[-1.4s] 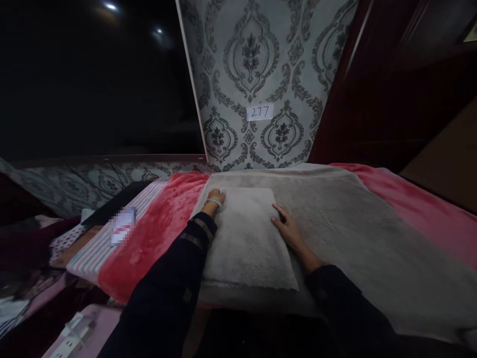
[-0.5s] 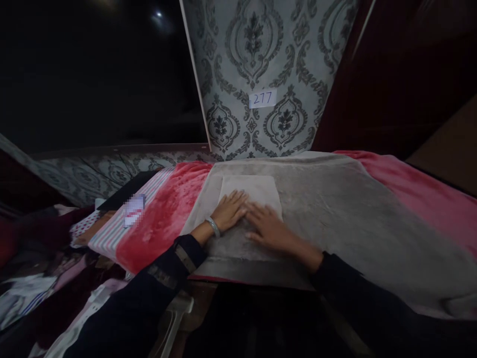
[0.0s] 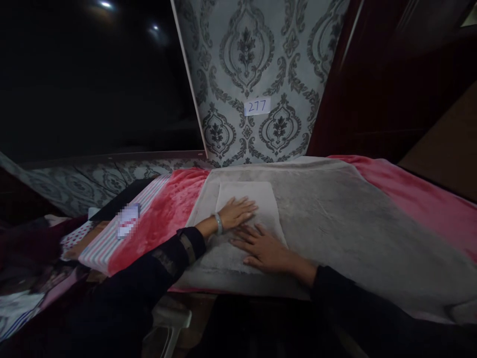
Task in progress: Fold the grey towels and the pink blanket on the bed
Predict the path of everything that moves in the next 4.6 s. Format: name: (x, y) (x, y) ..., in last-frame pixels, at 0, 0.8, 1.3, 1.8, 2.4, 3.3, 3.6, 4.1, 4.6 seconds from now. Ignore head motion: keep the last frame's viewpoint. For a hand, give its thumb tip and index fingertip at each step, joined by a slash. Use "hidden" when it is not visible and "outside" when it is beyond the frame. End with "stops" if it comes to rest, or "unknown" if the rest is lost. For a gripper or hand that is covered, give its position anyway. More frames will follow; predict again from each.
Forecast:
left hand: (249, 217)/(257, 209) (239, 186)/(239, 181) (270, 213)/(275, 199) (267, 189)/(268, 182) (248, 214)/(254, 205) (236, 192)/(237, 183) (233, 221)/(239, 208) (215, 230)/(213, 215) (193, 258)/(191, 257)

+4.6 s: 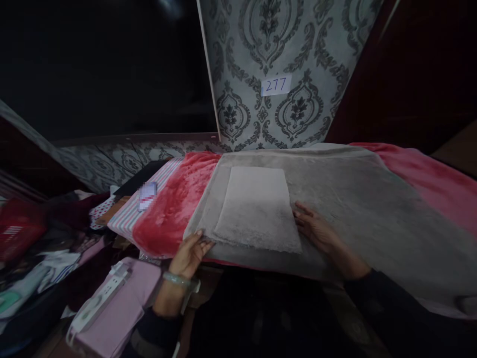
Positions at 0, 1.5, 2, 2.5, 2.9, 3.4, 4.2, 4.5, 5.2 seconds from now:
small folded grey towel: (256, 204) (237, 222) (236, 214) (264, 207) (265, 210) (261, 212) (266, 214) (269, 215) (262, 212)
left hand: (205, 230)/(203, 230) (205, 235)/(199, 230) (203, 226)/(196, 218) unknown
right hand: (292, 214)/(292, 203) (246, 180)/(247, 173) (248, 174)/(248, 167) (314, 187)/(319, 188) (317, 201)/(310, 197) (309, 209)/(306, 196) (315, 206)/(312, 203) (315, 205)/(312, 202) (320, 203)/(313, 197)

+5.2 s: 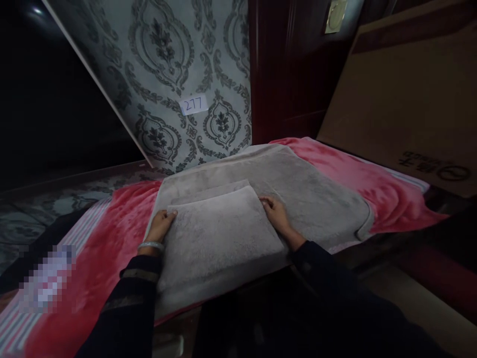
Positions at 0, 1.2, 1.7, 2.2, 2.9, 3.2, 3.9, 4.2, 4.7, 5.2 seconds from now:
small folded grey towel: (218, 233) (216, 231) (225, 230) (222, 230) (225, 227) (224, 228) (217, 228) (225, 226) (220, 228) (221, 228)
left hand: (176, 212)/(171, 217) (175, 212)/(169, 220) (177, 216)/(172, 223) (174, 210)/(172, 207) (202, 218)/(188, 205) (196, 221)/(190, 210) (189, 223)/(190, 210) (188, 222)/(189, 209) (199, 249)/(198, 231) (196, 248)/(195, 231)

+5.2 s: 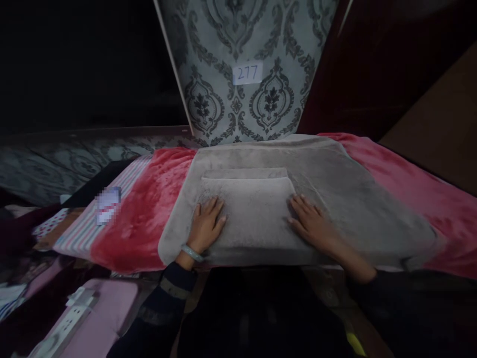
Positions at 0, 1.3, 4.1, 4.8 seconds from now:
left hand: (222, 217)/(223, 202) (209, 234)/(205, 211) (201, 184)/(198, 186) (226, 190)/(224, 180)
right hand: (287, 218)/(284, 198) (215, 217)/(209, 202) (284, 177)/(282, 177) (258, 190)/(262, 178)

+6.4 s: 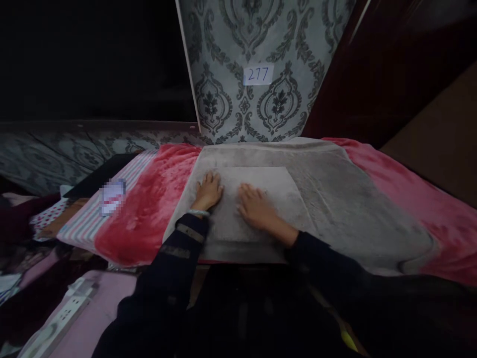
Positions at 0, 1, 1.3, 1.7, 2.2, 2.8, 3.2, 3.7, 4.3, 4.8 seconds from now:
left hand: (221, 185)/(218, 175) (222, 208)/(222, 195) (218, 224)/(219, 208) (217, 224)/(218, 208) (215, 223)/(218, 208) (215, 201)/(217, 189) (228, 202)/(223, 189) (225, 202)/(214, 190) (222, 201)/(214, 189) (218, 201)/(216, 189)
right hand: (238, 202)/(240, 187) (290, 217)/(289, 196) (228, 245)/(224, 221) (270, 233)/(265, 210) (243, 212)/(241, 195) (246, 192)/(238, 180) (233, 193)/(228, 182) (219, 188)/(212, 181) (220, 177)/(217, 170) (247, 187)/(246, 177)

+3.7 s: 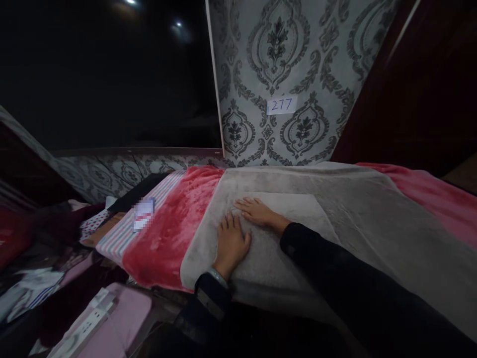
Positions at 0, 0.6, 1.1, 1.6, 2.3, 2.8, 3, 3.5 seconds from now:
left hand: (246, 230)/(236, 214) (243, 228)/(236, 214) (239, 227)/(237, 214) (235, 240)/(236, 224) (233, 250)/(237, 233) (232, 260)/(237, 242) stops
right hand: (241, 213)/(233, 205) (242, 201)/(239, 193) (270, 215)/(269, 203) (245, 244)/(241, 226) (271, 256)/(268, 234) (266, 274)/(264, 247) (290, 281)/(289, 251) (246, 251)/(245, 231)

